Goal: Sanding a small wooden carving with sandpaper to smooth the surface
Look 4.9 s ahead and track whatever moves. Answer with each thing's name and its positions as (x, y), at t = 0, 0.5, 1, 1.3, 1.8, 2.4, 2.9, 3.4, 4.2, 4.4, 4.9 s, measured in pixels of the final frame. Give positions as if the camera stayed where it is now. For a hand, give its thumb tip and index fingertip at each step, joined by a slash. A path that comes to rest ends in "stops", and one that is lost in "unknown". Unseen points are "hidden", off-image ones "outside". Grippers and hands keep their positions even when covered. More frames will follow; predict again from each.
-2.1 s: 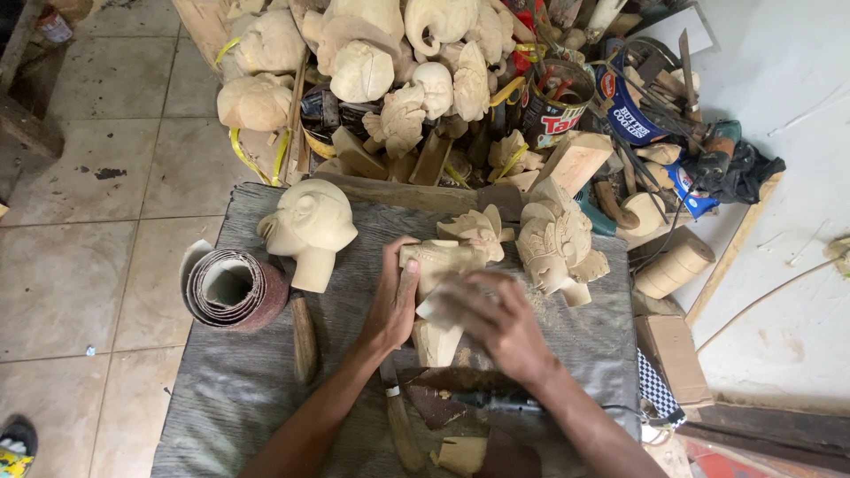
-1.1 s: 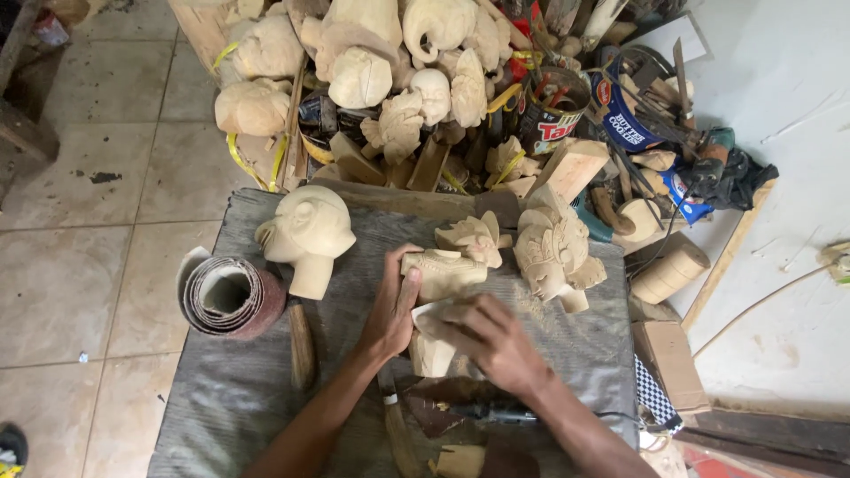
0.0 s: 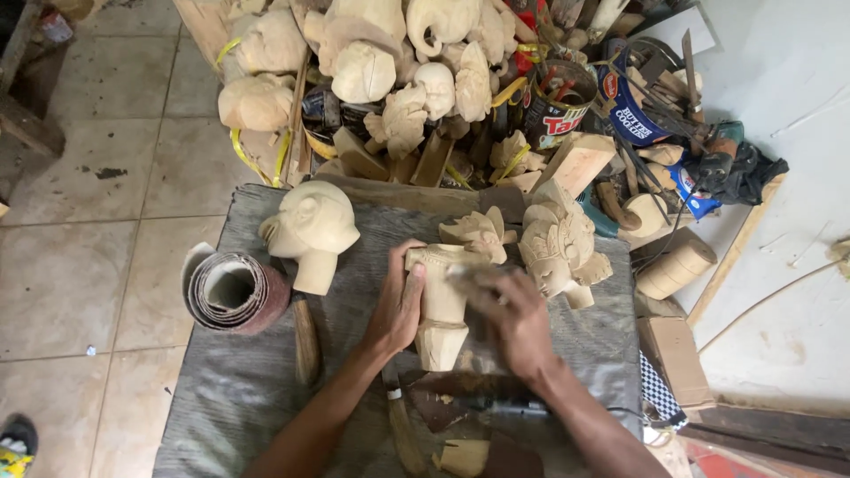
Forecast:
small folded piece of sandpaper: (462, 276) (468, 283) (466, 285) (460, 276) (468, 283) (466, 283) (464, 270) (465, 269) (469, 268) (459, 299) (437, 311)
right hand: (466, 297)/(456, 292) (461, 296)/(454, 291) (441, 345)/(436, 312) (471, 298)/(452, 285) (440, 325)/(436, 314) (464, 298)/(449, 298) (494, 291)/(461, 271) (506, 300)/(458, 273) (487, 291)/(466, 286) (473, 298)/(457, 297) (434, 340)/(422, 318)

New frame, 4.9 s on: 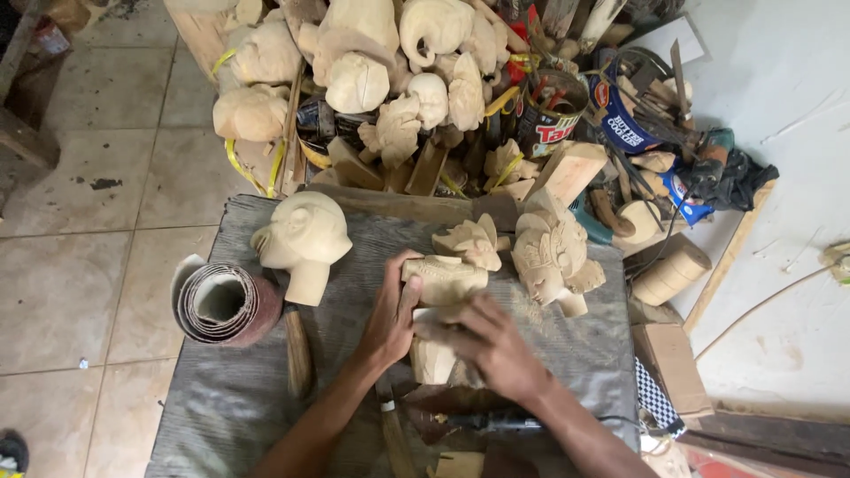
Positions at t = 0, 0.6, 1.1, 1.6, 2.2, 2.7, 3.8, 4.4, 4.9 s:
small folded piece of sandpaper: (430, 320) (454, 306) (429, 320) (472, 278) (469, 297) (474, 295) (433, 320) (453, 295) (452, 294)
left hand: (415, 280)/(425, 258) (422, 279)/(426, 257) (416, 280)/(427, 258) (418, 275)/(419, 252) (443, 319)/(433, 257) (444, 324)/(426, 254) (450, 355)/(432, 254) (455, 355)/(448, 252) (454, 354)/(448, 251)
right hand: (427, 349)/(415, 327) (480, 288)/(459, 280) (435, 339)/(417, 325) (487, 296)/(473, 293) (480, 294)/(462, 285) (495, 300)/(476, 293) (451, 325)/(438, 327) (469, 310)/(448, 301) (472, 309)/(453, 297)

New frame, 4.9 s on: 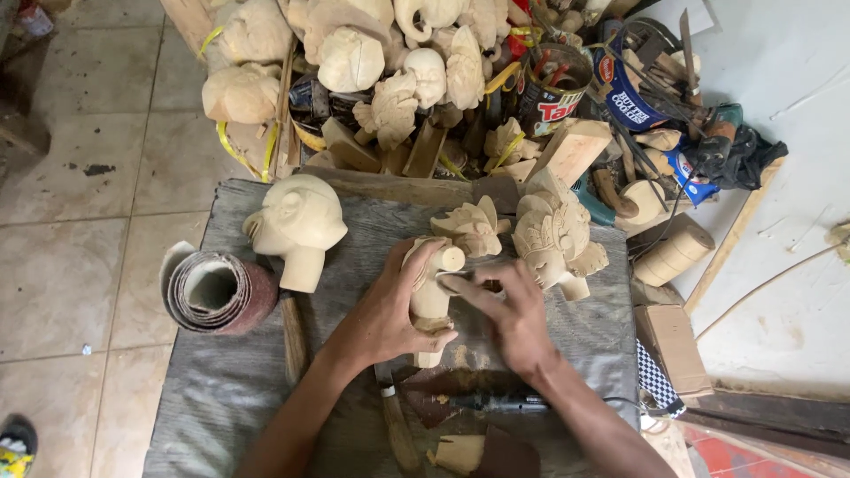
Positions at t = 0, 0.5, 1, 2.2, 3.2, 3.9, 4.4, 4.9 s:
pale wooden carving with tapered base: (430, 296) (429, 296) (430, 293) (427, 278) (431, 288) (427, 297) (428, 296) (434, 288)
small folded piece of sandpaper: (450, 281) (451, 280) (439, 290) (451, 275) (435, 294) (440, 285) (432, 298) (455, 283)
left hand: (452, 343)/(445, 237) (455, 343)/(445, 236) (452, 336)/(439, 239) (452, 316)/(417, 225) (454, 342)/(425, 243) (411, 267)/(400, 232) (403, 261)/(392, 234) (454, 358)/(409, 230)
right hand: (470, 296)/(451, 284) (467, 299)/(452, 282) (457, 303)/(430, 298) (466, 296)/(446, 278) (450, 312)/(431, 305) (456, 305)/(434, 297) (453, 313)/(428, 311) (463, 293)/(447, 284)

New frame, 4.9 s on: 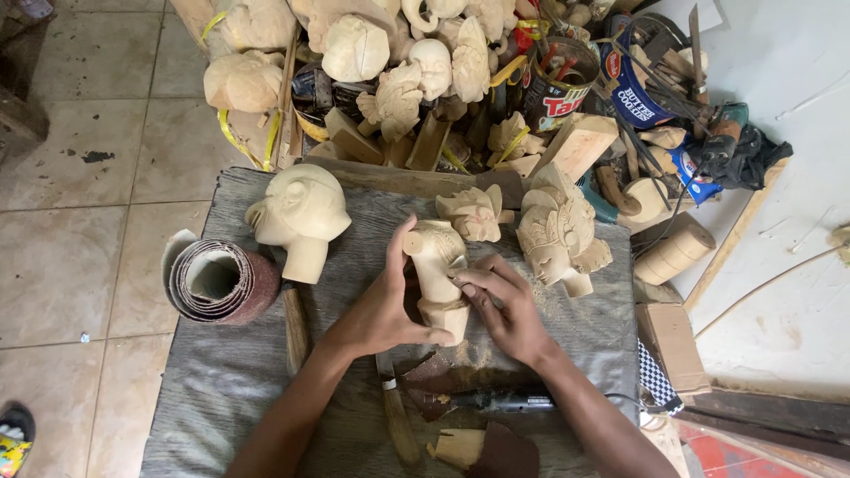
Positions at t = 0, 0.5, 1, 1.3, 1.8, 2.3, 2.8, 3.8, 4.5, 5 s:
small folded piece of sandpaper: (460, 276) (470, 261) (452, 271) (454, 266) (456, 266) (452, 270) (449, 277) (436, 296) (450, 284) (453, 273)
left hand: (458, 352)/(414, 222) (458, 326)/(436, 226) (454, 332)/(450, 227) stops
right hand: (467, 287)/(451, 277) (487, 283)/(475, 270) (467, 288)/(456, 281) (476, 284)/(462, 274) (481, 285)/(463, 276) (472, 287)/(452, 276) (466, 293)/(449, 284) (451, 304)/(427, 304) (457, 297)/(435, 297) (458, 291)/(441, 284)

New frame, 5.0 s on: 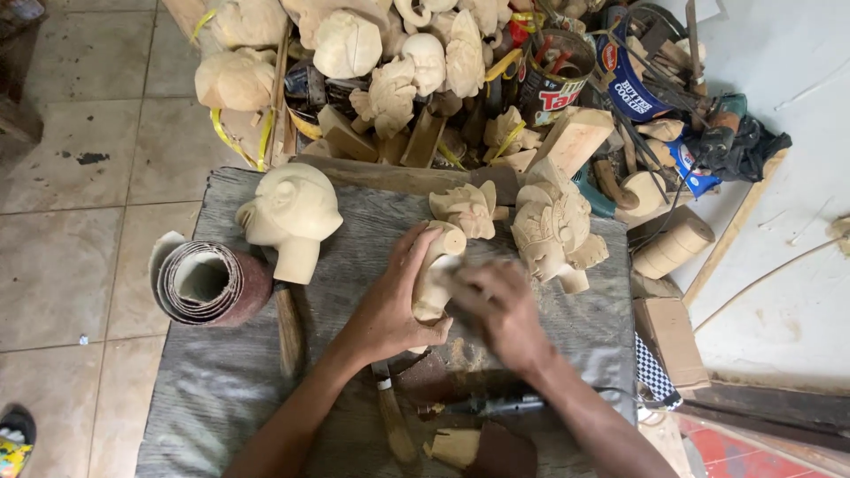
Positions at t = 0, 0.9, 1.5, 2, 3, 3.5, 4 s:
small folded piece of sandpaper: (446, 271) (435, 296) (447, 266) (448, 264) (453, 260) (443, 271) (454, 284)
right hand: (452, 289)/(434, 282) (449, 298)/(439, 300) (457, 287)/(443, 275) (463, 279)/(448, 276) (473, 274)/(455, 269) (456, 290)/(444, 291) (454, 302)/(452, 301)

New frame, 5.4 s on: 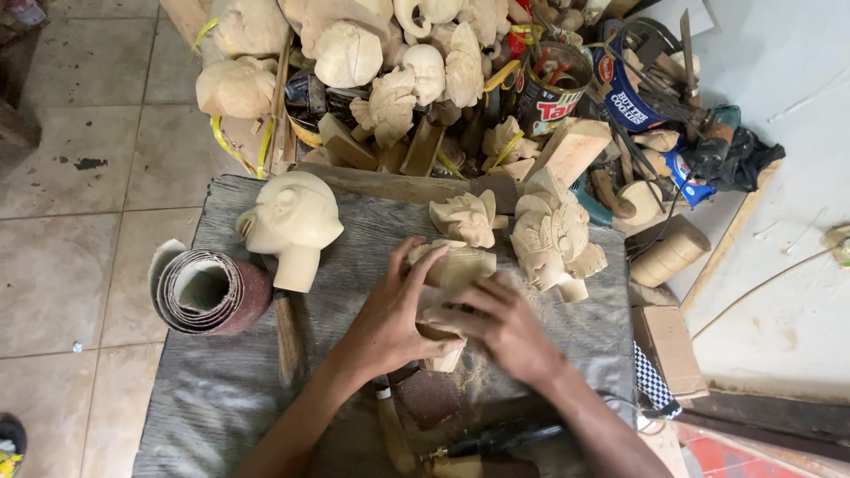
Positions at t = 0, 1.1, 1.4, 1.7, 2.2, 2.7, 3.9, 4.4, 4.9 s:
small folded piece of sandpaper: (433, 309) (433, 311) (432, 309) (441, 306) (458, 296) (479, 250) (478, 253) (461, 297) (441, 301)
right hand: (458, 317)/(431, 319) (446, 323)/(427, 318) (453, 316)/(429, 316) (464, 311)/(432, 314) (458, 303)/(429, 300) (499, 274)/(473, 264) (496, 273)/(470, 263) (474, 302)/(444, 304) (464, 317)/(431, 315)

